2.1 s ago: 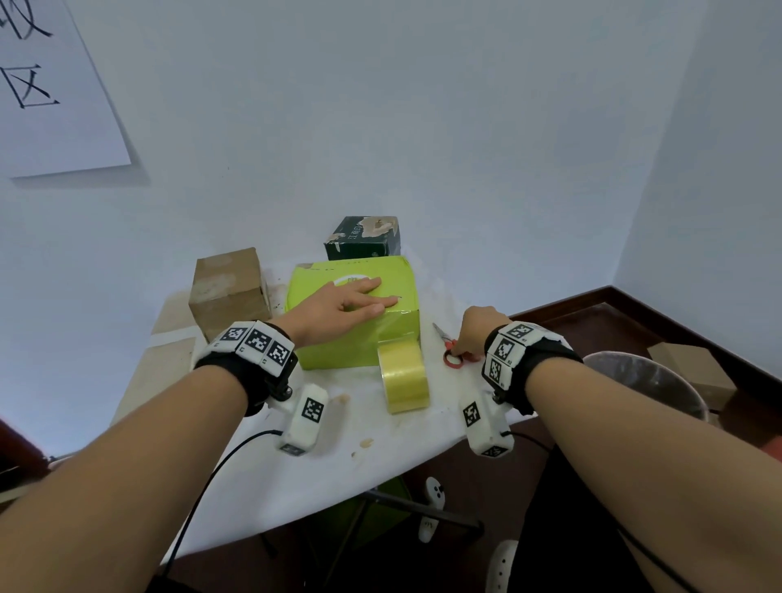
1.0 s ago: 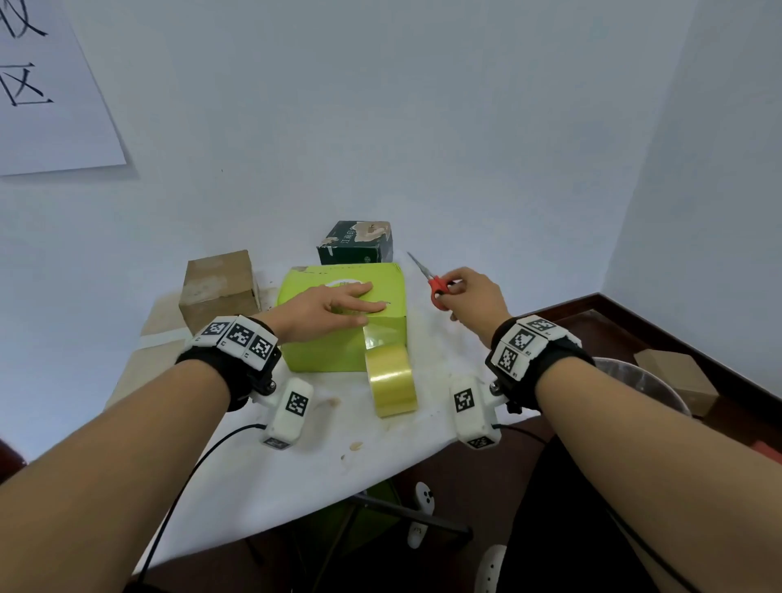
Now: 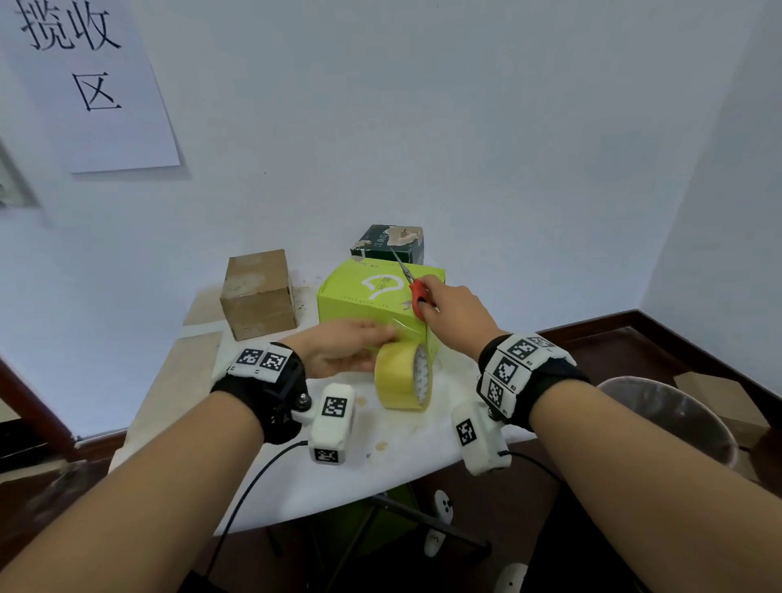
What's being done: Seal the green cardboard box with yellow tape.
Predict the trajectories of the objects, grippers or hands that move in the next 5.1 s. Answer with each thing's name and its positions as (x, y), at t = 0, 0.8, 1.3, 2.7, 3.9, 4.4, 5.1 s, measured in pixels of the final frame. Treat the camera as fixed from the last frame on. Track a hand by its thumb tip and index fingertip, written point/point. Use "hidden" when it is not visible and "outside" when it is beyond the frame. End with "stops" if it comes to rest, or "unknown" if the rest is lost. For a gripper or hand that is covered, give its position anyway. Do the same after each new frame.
yellow tape roll: (402, 375) (392, 378) (388, 379) (389, 377) (361, 379) stops
red-handled scissors: (414, 286) (417, 290) (417, 290) (438, 342) (462, 380) (468, 364) (467, 364)
left hand: (396, 334)/(401, 341) (404, 336)/(407, 347) (404, 341)/(404, 352) (404, 341)/(404, 351) (388, 350)/(384, 350) stops
right hand: (420, 300)/(416, 288) (420, 303)/(419, 289) (421, 303)/(419, 291) (425, 354)/(443, 356) (460, 397)/(483, 389) (461, 377)/(481, 372) (468, 358)/(482, 357)

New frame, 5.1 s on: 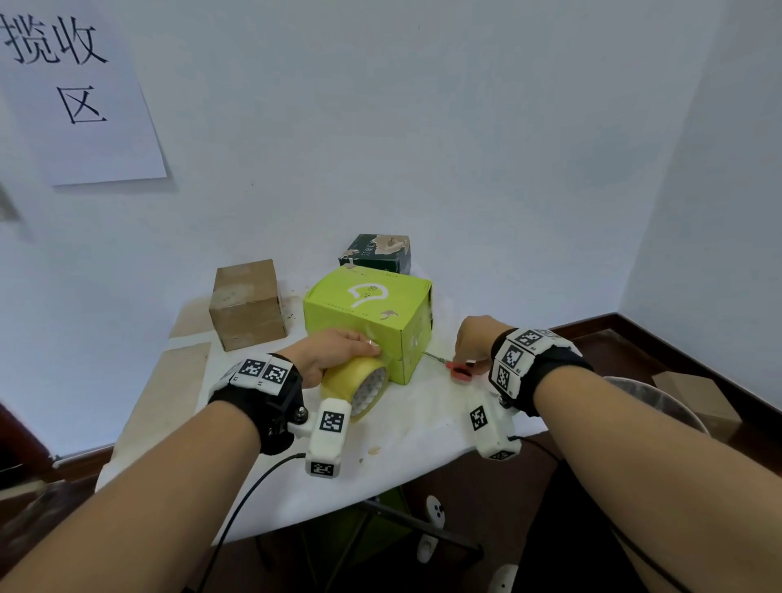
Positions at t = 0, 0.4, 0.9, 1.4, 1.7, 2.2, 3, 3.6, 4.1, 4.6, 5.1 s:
yellow tape roll: (356, 384) (353, 383) (344, 388) (293, 376) (285, 373) (287, 320) (401, 272) (436, 279) (463, 332) (442, 334) (439, 342)
left hand: (380, 352)/(375, 354) (379, 351)/(374, 353) (373, 358)/(372, 358) (314, 345)/(313, 350) (298, 346)/(300, 353) (298, 281)/(297, 286) (382, 246)/(375, 222) (398, 250)/(394, 260) (385, 275)/(378, 284) (368, 289)/(363, 300) (367, 298)/(361, 306)
right hand: (456, 361)/(469, 360) (379, 303)/(375, 302) (367, 318)/(376, 309) (370, 334)/(378, 311) (371, 329)/(377, 308) (382, 287)/(374, 282) (399, 229)/(396, 234) (413, 222)/(410, 243) (417, 286)/(444, 303) (407, 300)/(428, 303) (403, 304)/(423, 312)

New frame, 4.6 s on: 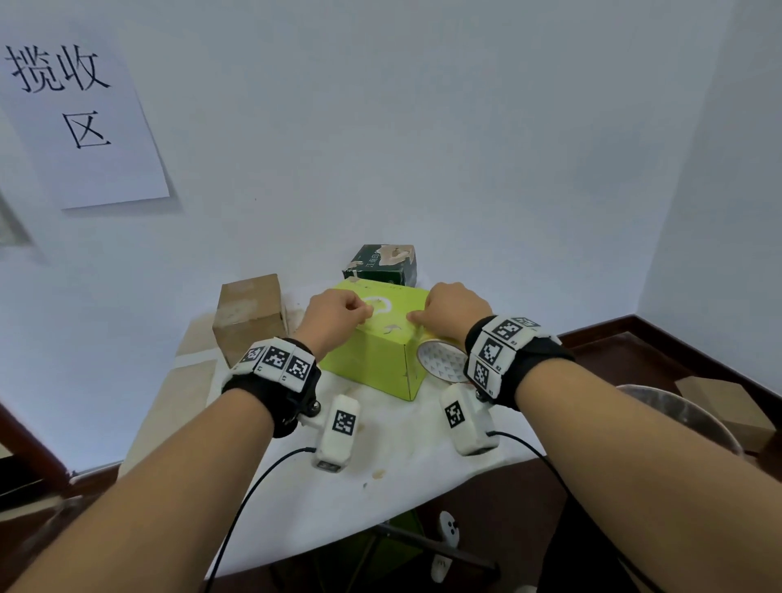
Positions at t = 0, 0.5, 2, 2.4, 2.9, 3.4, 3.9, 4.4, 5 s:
lime green cardboard box: (376, 336) (376, 336) (356, 330) (358, 333) (360, 332) (360, 332) (359, 332) (389, 328) (399, 329)
yellow tape roll: (445, 355) (442, 362) (399, 379) (403, 388) (393, 397) (393, 397) (393, 397) (393, 397) (370, 394)
red-handled scissors: (447, 402) (447, 402) (447, 402) (447, 402) (447, 402) (457, 396) (450, 320) (419, 298) (398, 313)
left hand: (370, 304)/(365, 316) (370, 314)/(364, 321) (340, 331)/(366, 322) (329, 349)/(364, 324) (331, 346)/(364, 325) (331, 348)/(363, 327) (343, 364)/(364, 327) (330, 347)/(378, 326) (354, 337)/(361, 350)
right hand: (411, 315)/(433, 317) (407, 318)/(428, 326) (383, 330)/(398, 352) (389, 336)/(399, 343) (413, 328)/(414, 346) (470, 398)/(477, 389) (452, 319)/(453, 313) (425, 301)/(431, 296) (411, 310)/(416, 302)

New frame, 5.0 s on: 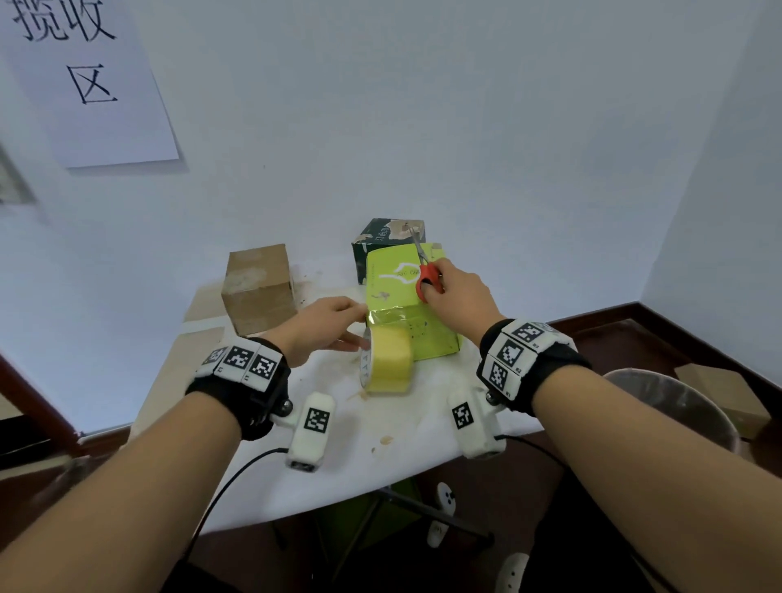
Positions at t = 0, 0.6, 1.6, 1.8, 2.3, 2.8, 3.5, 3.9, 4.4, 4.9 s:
yellow tape roll: (386, 358) (373, 354) (392, 374) (390, 371) (395, 370) (391, 369) (384, 367) (376, 372) (267, 372) (276, 378)
red-handled scissors: (426, 271) (405, 286) (400, 287) (402, 285) (420, 295) (431, 320) (413, 320) (413, 321) (417, 347) (497, 381)
left hand: (366, 307)/(371, 320) (381, 319)/(364, 316) (389, 334)/(392, 337) (390, 334)/(394, 335) (397, 333)/(397, 336) (393, 337)/(398, 336) (391, 334)/(396, 335) (391, 340)/(393, 345) (289, 338)/(288, 347) (292, 356)/(275, 330)
right hand: (424, 282)/(428, 274) (406, 297)/(406, 283) (404, 299)/(403, 285) (407, 299)/(405, 278) (419, 301)/(419, 301) (422, 328)/(434, 329) (400, 335)/(414, 328) (407, 335)/(415, 328) (417, 358)/(426, 353) (494, 394)/(519, 392)

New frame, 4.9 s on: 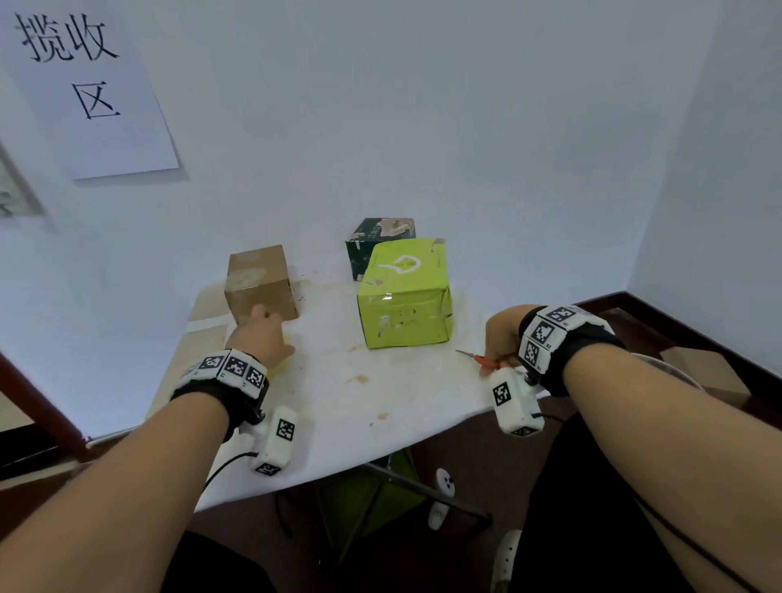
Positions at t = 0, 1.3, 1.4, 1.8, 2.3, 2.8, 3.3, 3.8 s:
lime green cardboard box: (404, 293) (402, 290) (403, 292) (403, 292) (391, 296) (361, 279) (347, 247) (336, 214)
yellow tape roll: (279, 363) hidden hidden hidden (285, 346) stops
red-handled scissors: (483, 359) (459, 339) stops
left hand: (293, 346)/(276, 323) (373, 293)/(372, 291) (374, 297)/(370, 293) (387, 299)/(371, 293) (350, 267)/(351, 272) (331, 258)/(336, 281) (311, 229)/(323, 253) (237, 290)/(238, 291)
right hand: (480, 371)/(502, 367) (429, 257)/(434, 277) (421, 266)/(436, 274) (426, 268)/(434, 275) (435, 271)/(442, 262) (388, 251)/(388, 264) (372, 238)/(371, 242) (358, 210)/(360, 221)

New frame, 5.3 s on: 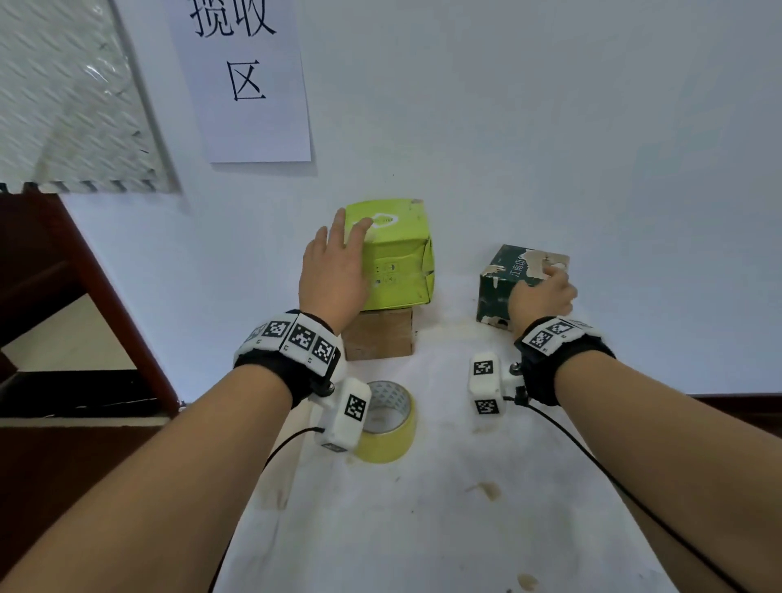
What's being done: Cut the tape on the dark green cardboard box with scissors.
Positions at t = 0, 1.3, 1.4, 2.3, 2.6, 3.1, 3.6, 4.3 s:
red-handled scissors: (659, 482) (659, 482) (659, 482) (659, 482) (656, 481) (652, 480) (675, 456) (681, 389)
dark green cardboard box: (519, 286) (556, 294) (564, 292) (637, 490) (632, 507) (614, 488) (627, 498) (629, 466)
left hand: (354, 272)/(363, 221) (514, 330)/(501, 300) (522, 336)/(519, 296) (519, 351)/(495, 343) (595, 432)/(526, 345) (557, 409)/(498, 330) (563, 420)/(506, 336) (552, 426)/(526, 333)
right hand: (526, 286)/(546, 273) (582, 333)/(577, 325) (588, 335)/(579, 321) (628, 347)/(626, 324) (632, 359)/(613, 354) (659, 465)/(668, 455) (656, 448)/(669, 445) (636, 355)/(637, 357)

